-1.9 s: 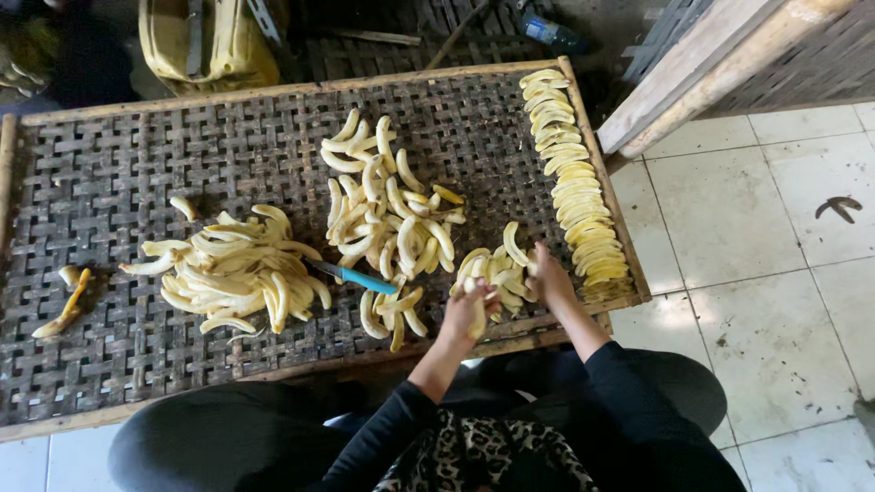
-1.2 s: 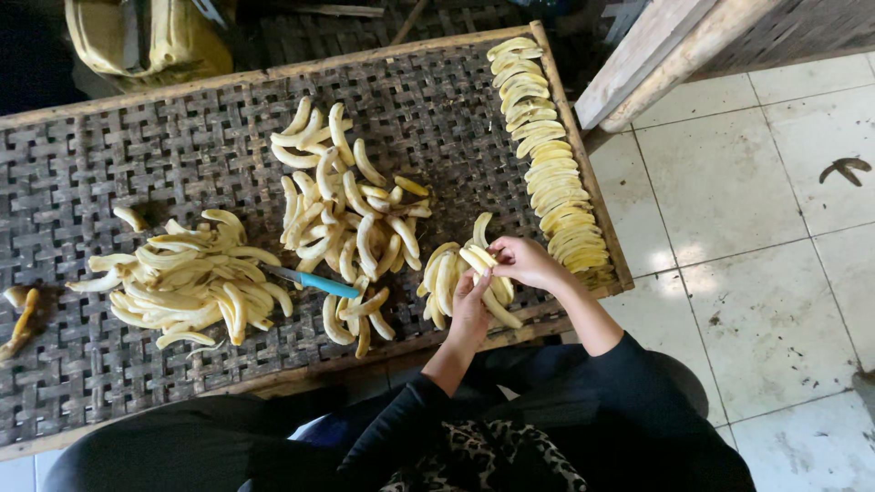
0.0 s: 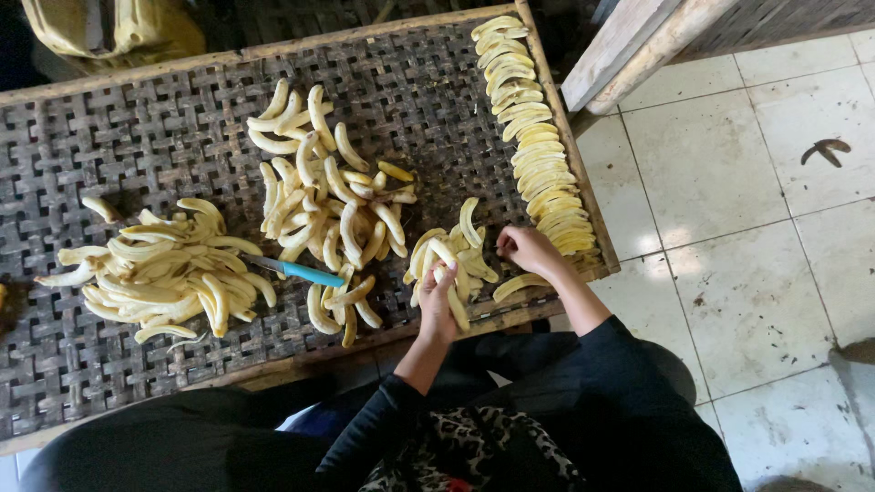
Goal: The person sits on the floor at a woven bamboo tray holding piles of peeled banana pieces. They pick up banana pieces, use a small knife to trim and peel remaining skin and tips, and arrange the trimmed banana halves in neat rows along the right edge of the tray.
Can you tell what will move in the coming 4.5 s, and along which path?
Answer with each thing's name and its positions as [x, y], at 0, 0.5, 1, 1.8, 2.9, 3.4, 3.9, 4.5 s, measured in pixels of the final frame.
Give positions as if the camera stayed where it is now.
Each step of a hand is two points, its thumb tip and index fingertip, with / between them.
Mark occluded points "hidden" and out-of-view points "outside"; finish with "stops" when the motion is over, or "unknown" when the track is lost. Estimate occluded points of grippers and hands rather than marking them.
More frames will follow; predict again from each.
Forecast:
peeled banana piece: [443, 254] [374, 243] [386, 240] [442, 267] hidden hidden hidden hidden
short banana slice: hidden hidden hidden hidden hidden [484, 280] [531, 287] [527, 287]
left hand: [452, 265]/[451, 258] [386, 254]/[383, 247] [379, 248]/[396, 242] [374, 297]/[354, 293] [378, 331]/[384, 318] [475, 319]/[475, 301] [464, 321]/[460, 305] [462, 277]/[457, 250]
right hand: [499, 257]/[498, 249] [513, 290]/[507, 277] [409, 251]/[411, 237] [443, 254]/[441, 247] [391, 268]/[385, 251] [490, 278]/[479, 268] [529, 286]/[521, 285] [492, 254]/[491, 257]

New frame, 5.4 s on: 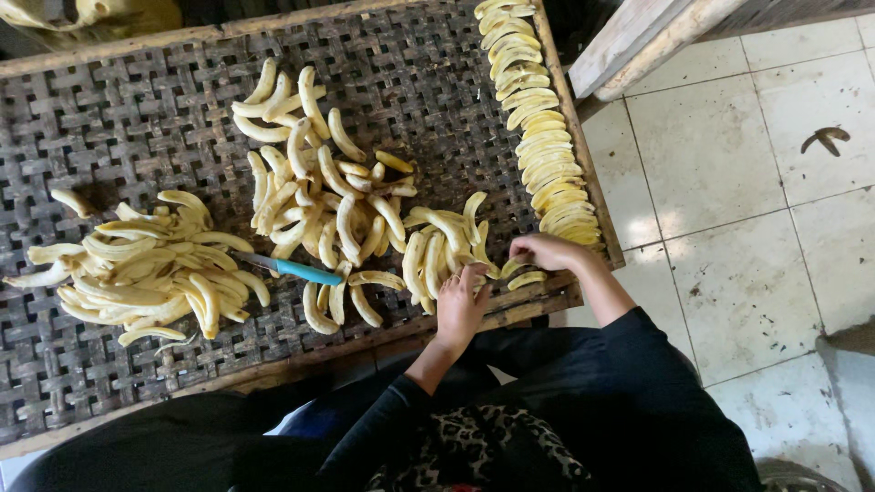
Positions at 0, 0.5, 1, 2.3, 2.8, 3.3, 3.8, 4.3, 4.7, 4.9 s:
curved banana slice: [470, 216] [470, 216] [477, 224] [520, 257] stops
pale banana slice: hidden hidden hidden [497, 238] [520, 239] stops
curved banana slice: hidden hidden hidden hidden hidden hidden [429, 205] [498, 228] [515, 228] [514, 230]
left hand: [489, 287]/[482, 270] [461, 268]/[457, 250] [484, 259]/[472, 243] [503, 247]/[497, 236] [496, 244]/[499, 235] [415, 199]/[416, 185] [422, 223]/[419, 216] [475, 234]/[467, 223] [498, 240]/[497, 226] [487, 245]/[495, 228]
right hand: [521, 260]/[508, 259] [497, 240]/[498, 233] [462, 203]/[472, 195] [490, 240]/[493, 233] [537, 234]/[527, 230] [469, 226]/[471, 222] [436, 201]/[444, 207] [508, 219]/[512, 212] [514, 228]/[509, 220] [522, 222]/[512, 217]

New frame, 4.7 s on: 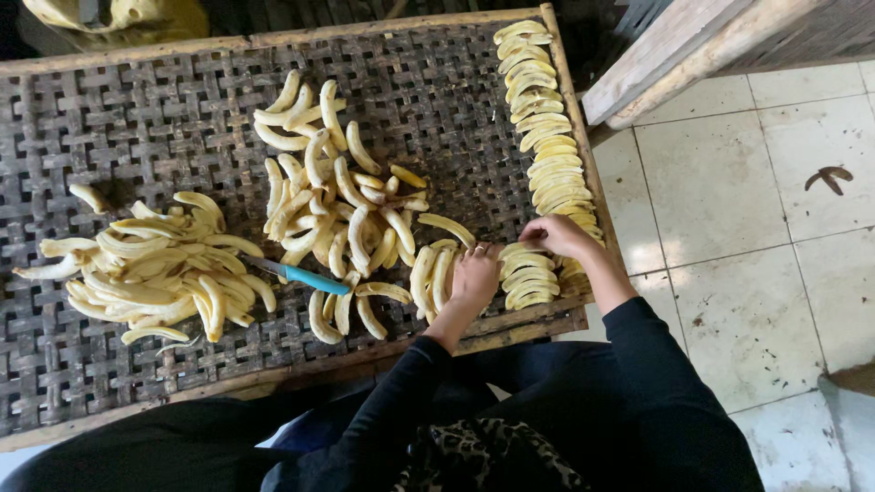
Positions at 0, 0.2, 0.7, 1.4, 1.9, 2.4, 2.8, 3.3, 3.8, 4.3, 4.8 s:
long banana slice: [447, 225] [447, 225] [447, 225] [447, 225] [483, 219] [510, 238] stops
curved banana slice: hidden hidden hidden hidden hidden hidden [474, 246] [493, 222] [505, 224] stops
left hand: [503, 258]/[503, 245] [492, 263]/[501, 246] [463, 262]/[465, 249] [480, 270]/[477, 253] [498, 298]/[495, 274] [482, 297]/[494, 278] [491, 257]/[488, 246] [483, 253]/[461, 230] [476, 263]/[477, 247] [490, 263]/[488, 251] [456, 237]/[448, 225]
right hand: [520, 247]/[516, 239] [528, 242]/[518, 236] [536, 226]/[535, 229] [461, 227]/[462, 206] [489, 224]/[486, 217] [516, 239]/[512, 231] [503, 217]/[498, 213] [496, 217]/[491, 212] [509, 218]/[500, 212] [480, 230]/[475, 242] [466, 301]/[467, 274]

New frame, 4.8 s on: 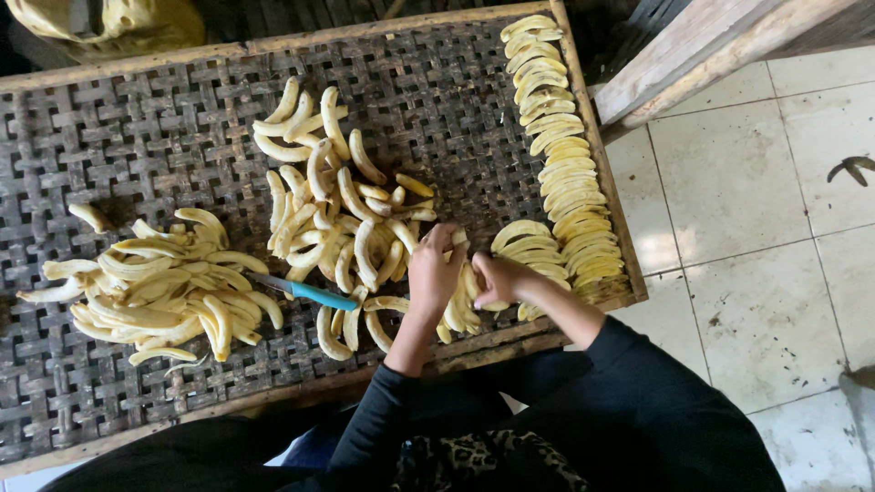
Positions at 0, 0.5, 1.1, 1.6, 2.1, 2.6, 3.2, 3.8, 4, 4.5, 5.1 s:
pale banana slice: [459, 242] [481, 237] [512, 218] stops
long banana slice: hidden hidden hidden hidden hidden [465, 251] [466, 184] [498, 177] [501, 202] [504, 204] [509, 208]
curved banana half: hidden hidden hidden [430, 281] [429, 279] [426, 283] [422, 287] [430, 283] [432, 282] [439, 259] [446, 229]
left hand: [464, 242]/[455, 230] [467, 243]/[450, 240] [489, 242]/[487, 230] [423, 276]/[409, 277] [438, 281]/[418, 273] [424, 287]/[410, 274] [402, 282]/[414, 273] [418, 286]/[427, 277] [421, 286]/[430, 276] [435, 266]/[434, 261] [437, 229]/[438, 231]
right hand: [475, 304]/[476, 276] [496, 247]/[485, 236] [501, 219]/[497, 215] [441, 300]/[453, 255] [465, 280]/[464, 230] [467, 258]/[464, 241] [469, 183]/[459, 180] [493, 178]/[481, 176] [493, 203]/[482, 202] [471, 215]/[472, 208] [480, 198]/[473, 198]

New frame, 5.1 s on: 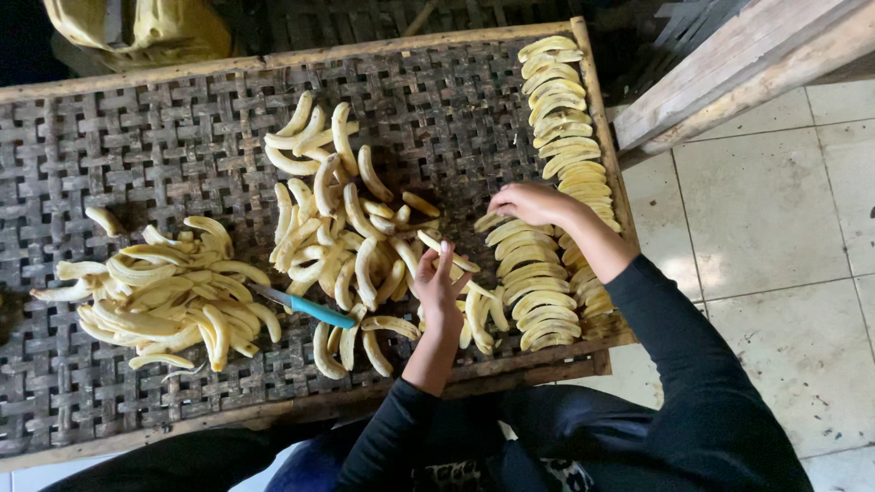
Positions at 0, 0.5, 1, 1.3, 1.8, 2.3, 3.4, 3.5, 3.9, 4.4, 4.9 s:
thin banana slice: [498, 216] [510, 218] [520, 214] stops
curved banana half: [447, 253] [455, 251] [506, 196] [515, 199] stops
pale banana slice: hidden hidden hidden hidden hidden [450, 256] [507, 189] [508, 189] stops
curved banana half: hidden hidden hidden hidden hidden hidden [447, 228] [446, 232] [437, 232] [473, 240] [499, 172]
left hand: [446, 245]/[448, 248] [448, 247]/[455, 242] [444, 253]/[446, 253] [437, 302]/[422, 296] [436, 307]/[422, 304] [461, 271]/[439, 255] [455, 246]/[460, 246] [446, 244]/[459, 240] [441, 248]/[449, 244] [467, 247]/[487, 244] [470, 260]/[466, 235]
right hand: [492, 216]/[485, 215] [500, 211]/[502, 203] [520, 186]/[520, 185] [532, 193]/[527, 185] [448, 289]/[427, 282] [455, 266]/[451, 249] [518, 177]/[511, 173] [506, 197]/[501, 195] [458, 259]/[456, 242] [473, 241]/[460, 241] [490, 167]/[483, 167]

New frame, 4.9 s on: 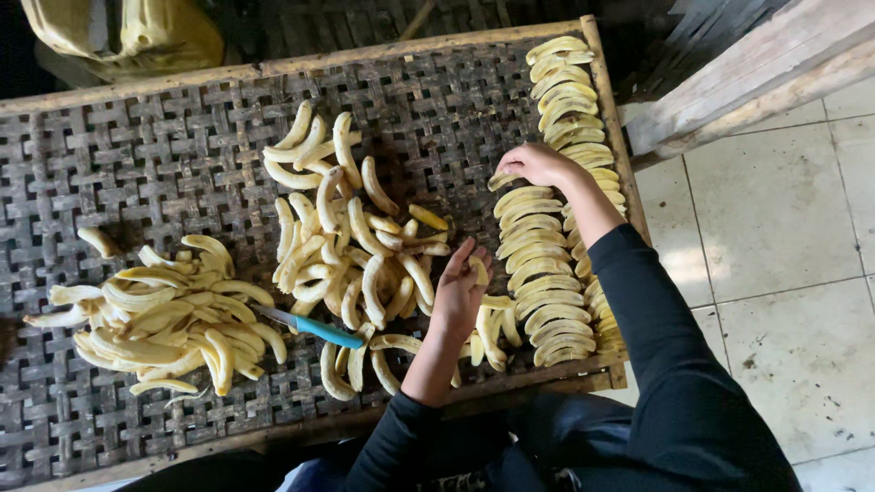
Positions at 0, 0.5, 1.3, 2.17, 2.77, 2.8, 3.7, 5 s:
small banana sliver: [479, 271] [483, 254] [562, 187] [563, 194] stops
pale banana slice: hidden hidden [488, 292] [475, 270] [507, 168] [507, 167] [514, 175] [514, 175]
thin banana slice: hidden hidden hidden hidden hidden hidden [456, 232] [513, 157]
left hand: [476, 265]/[471, 240] [477, 251]/[461, 241] [463, 297]/[467, 286] [475, 288]/[460, 274] [491, 326]/[481, 304] [490, 326]/[482, 304] [454, 244]/[434, 228] [447, 313]/[437, 302]
right hand: [495, 170]/[488, 170] [480, 238]/[480, 232] [557, 173]/[559, 166] [475, 289]/[490, 287] [504, 157]/[498, 157] [504, 157]/[498, 157] [478, 214]/[472, 234] [452, 304]/[435, 291]

